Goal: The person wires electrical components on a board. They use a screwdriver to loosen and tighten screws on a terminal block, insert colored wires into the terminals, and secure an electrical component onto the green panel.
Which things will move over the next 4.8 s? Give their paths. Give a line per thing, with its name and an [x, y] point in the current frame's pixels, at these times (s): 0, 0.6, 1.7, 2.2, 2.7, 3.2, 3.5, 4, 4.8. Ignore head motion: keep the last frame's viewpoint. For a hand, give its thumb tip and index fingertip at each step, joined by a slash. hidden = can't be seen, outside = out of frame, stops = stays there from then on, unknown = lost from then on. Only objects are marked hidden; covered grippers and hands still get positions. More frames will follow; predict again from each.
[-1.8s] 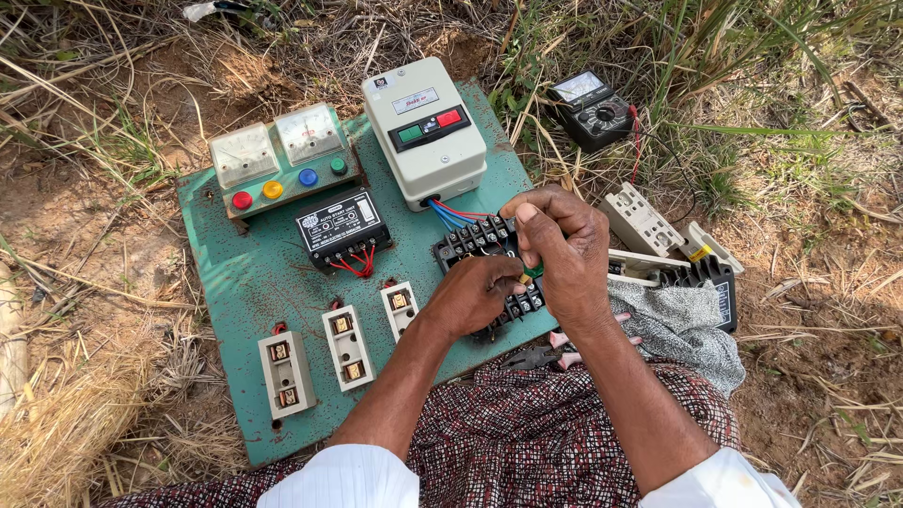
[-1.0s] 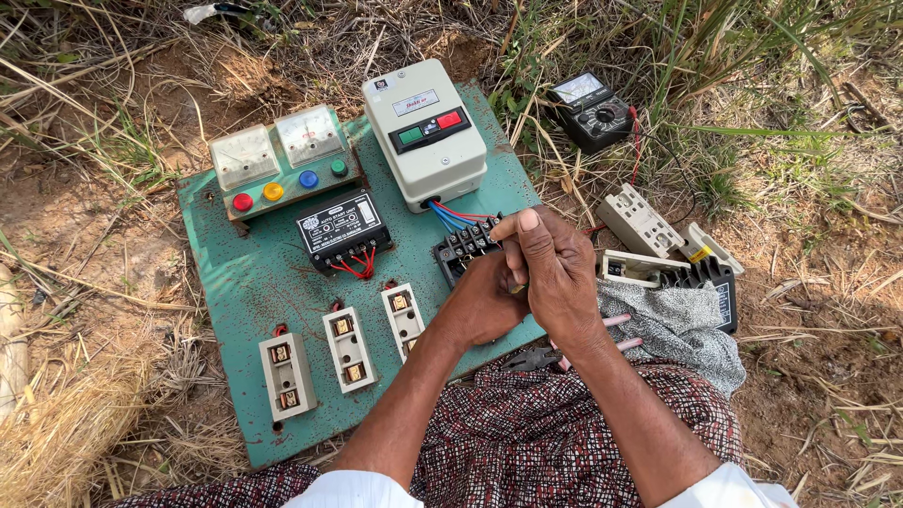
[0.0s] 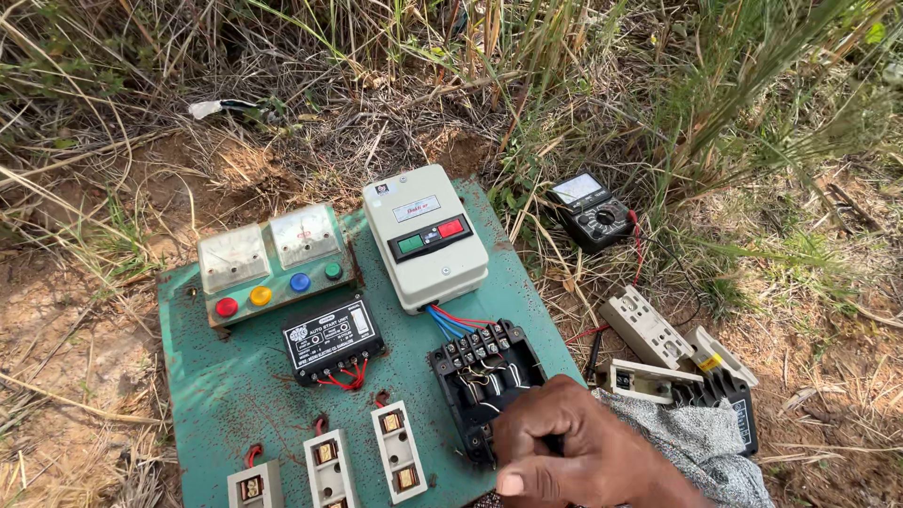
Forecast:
green-handled screwdriver with yellow shaft: hidden hidden hidden hidden hidden [591, 416] [645, 446] [629, 445] [654, 444]
left hand: [552, 395]/[559, 403] [577, 430]/[567, 432] [581, 418]/[571, 412] [563, 406]/[548, 396] [577, 415]/[568, 408] [476, 402]/[490, 375] [477, 473]/[484, 405] [475, 455]/[493, 395] [466, 450]/[495, 398]
right hand: [502, 479]/[547, 474] [544, 374]/[547, 420] [534, 366]/[555, 421] [487, 428]/[540, 447] [566, 352]/[558, 406] [570, 328]/[575, 366] [536, 453]/[516, 397] [518, 464]/[514, 398] [557, 406]/[551, 378]

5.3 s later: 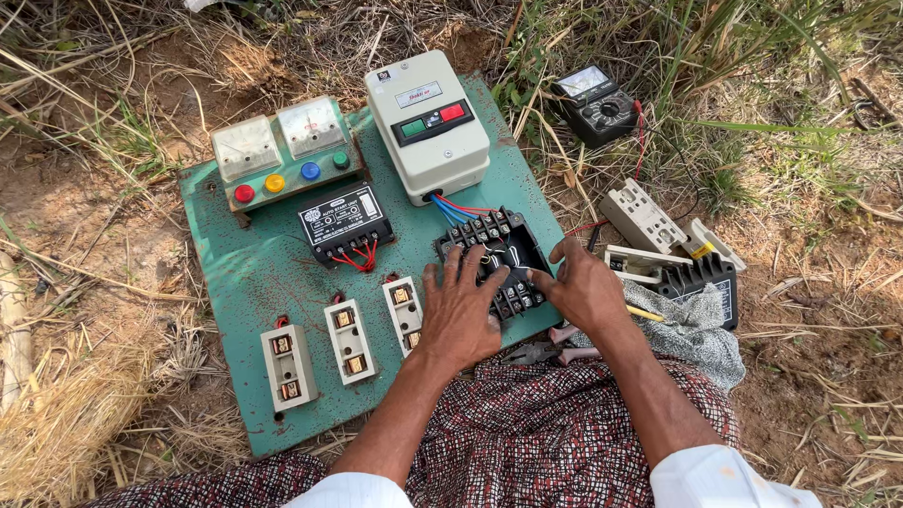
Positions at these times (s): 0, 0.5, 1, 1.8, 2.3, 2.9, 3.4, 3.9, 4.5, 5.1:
green-handled screwdriver with yellow shaft: [631, 309] [631, 311] [630, 319] [636, 315] [589, 263] [543, 271] [538, 278] [534, 281] hidden hidden
left hand: [482, 327]/[501, 271] [497, 317]/[505, 274] [502, 325]/[504, 269] [317, 194]/[243, 154] [512, 272]/[524, 245] [523, 282]/[524, 277] [524, 283]/[527, 276] [561, 271]/[548, 269] [555, 264]/[539, 259] [570, 294]/[565, 289]
right hand: [531, 276]/[556, 260] [521, 276]/[555, 256] [538, 268]/[553, 261] [551, 262]/[558, 258] [605, 166]/[573, 185] [544, 191]/[541, 226] [526, 205]/[536, 241] [519, 223]/[505, 226] [498, 282]/[537, 297] [577, 222]/[568, 274]

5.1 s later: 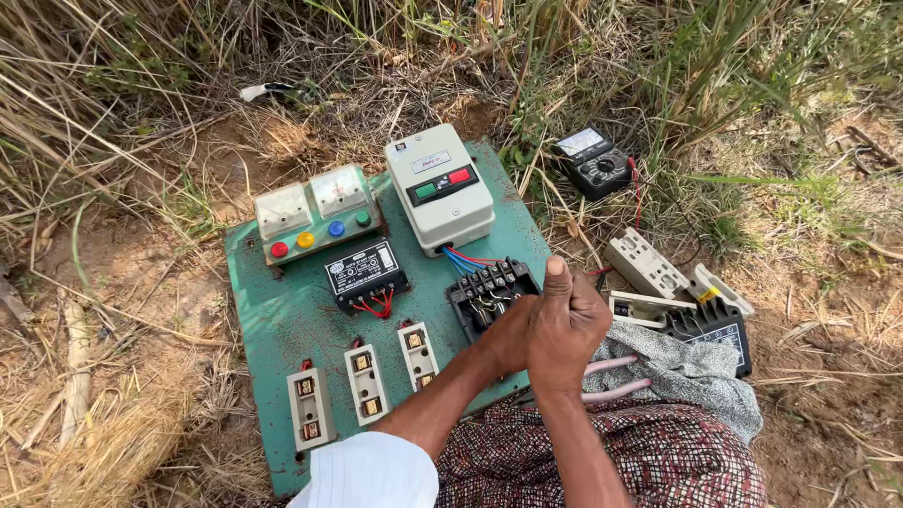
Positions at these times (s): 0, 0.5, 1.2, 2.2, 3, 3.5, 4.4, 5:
left hand: [564, 334]/[562, 330] [559, 316]/[554, 330] [564, 328]/[555, 323] [556, 321]/[549, 317] [550, 310]/[546, 313] [542, 316]/[543, 317] [527, 319]/[522, 312] [531, 318]/[528, 309]
right hand: [559, 266]/[554, 313] [508, 280]/[524, 316] [524, 264]/[540, 310] [507, 271]/[525, 313] [502, 260]/[513, 300] [501, 265]/[531, 307] [500, 237]/[523, 277] [498, 244]/[526, 285]

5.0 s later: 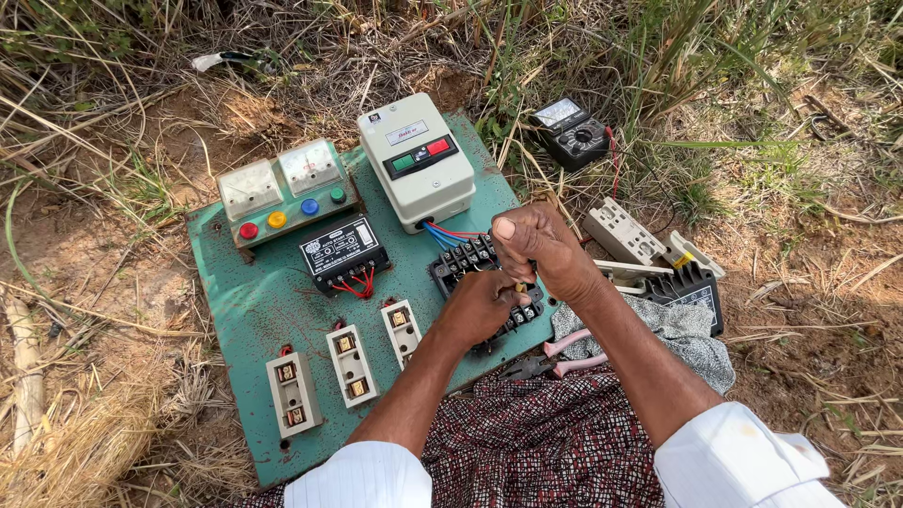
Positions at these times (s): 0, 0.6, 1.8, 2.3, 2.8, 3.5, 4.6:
green-handled screwdriver with yellow shaft: [525, 278] [526, 281] hidden [553, 260] [546, 257] [546, 267] hidden
left hand: [525, 298]/[521, 289] [519, 296]/[523, 291] [563, 309]/[553, 309] [540, 295]/[538, 291] [533, 285]/[533, 280] [548, 286]/[536, 280] [579, 307]/[579, 308]
right hand: [503, 224]/[528, 264] [502, 234]/[528, 271] [558, 244]/[550, 283] [564, 187]/[564, 232] [539, 192]/[539, 228] [544, 210]/[530, 237] [591, 212]/[573, 251]

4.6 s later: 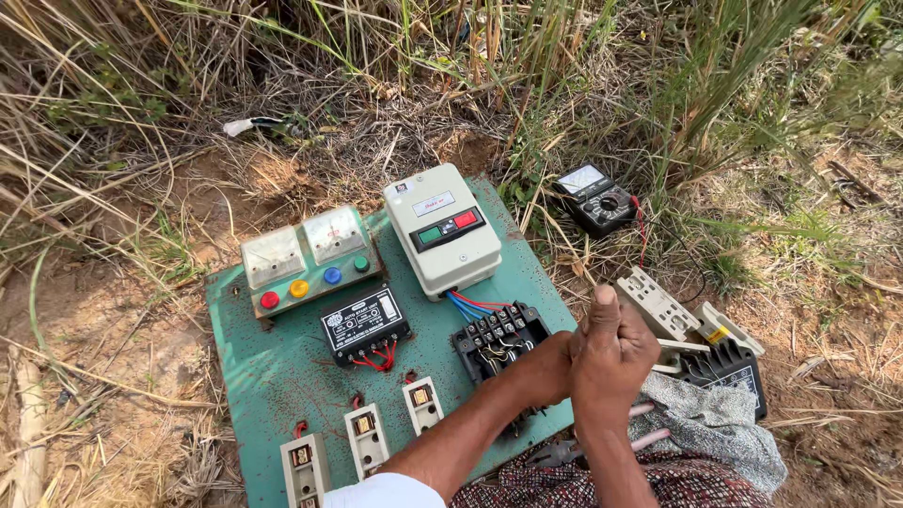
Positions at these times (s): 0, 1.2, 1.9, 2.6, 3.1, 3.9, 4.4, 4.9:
green-handled screwdriver with yellow shaft: hidden [625, 383] [658, 414] [637, 405] [617, 397] [617, 416] [603, 395] [586, 394]
left hand: [598, 378]/[597, 378] [509, 420]/[503, 364] [504, 391]/[495, 341] [493, 430]/[485, 383] [502, 426]/[483, 383] [507, 416]/[479, 378] [520, 417]/[478, 380] [514, 411]/[477, 374]
right hand: [616, 292]/[595, 333] [538, 402]/[521, 361] [565, 384]/[554, 361] [570, 373]/[560, 357] [663, 336]/[636, 339] [712, 373]/[653, 394] [695, 354]/[650, 361] [654, 351]/[625, 361]

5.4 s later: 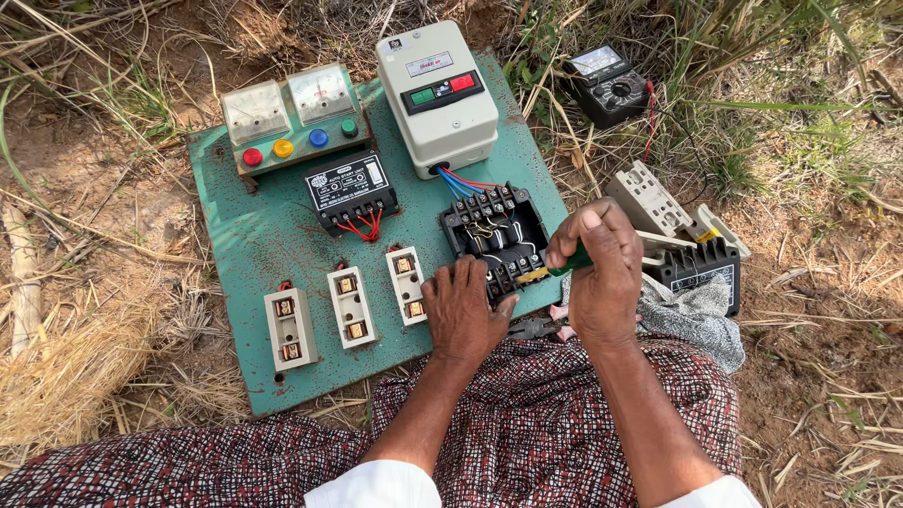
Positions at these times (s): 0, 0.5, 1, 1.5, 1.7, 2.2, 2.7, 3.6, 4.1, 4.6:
green-handled screwdriver with yellow shaft: [562, 264] [594, 254] [583, 259] [539, 263] [508, 275] [520, 273] [543, 268] [549, 274] [556, 274] [559, 277]
left hand: [515, 304]/[482, 267] [521, 300]/[480, 265] [528, 294]/[484, 268] [535, 281]/[534, 254] [514, 280]/[519, 275] [519, 278]/[525, 275] [520, 281]/[523, 255] [523, 305]/[502, 272] [529, 310]/[510, 297] [527, 294]/[526, 302]
right hand: [596, 216]/[579, 239] [656, 204]/[623, 231] [638, 211]/[608, 235] [549, 217]/[543, 244] [526, 209]/[533, 258] [526, 205]/[526, 251] [557, 252]/[536, 224] [556, 251]/[563, 233] [552, 252]/[571, 239] [555, 247]/[571, 240]

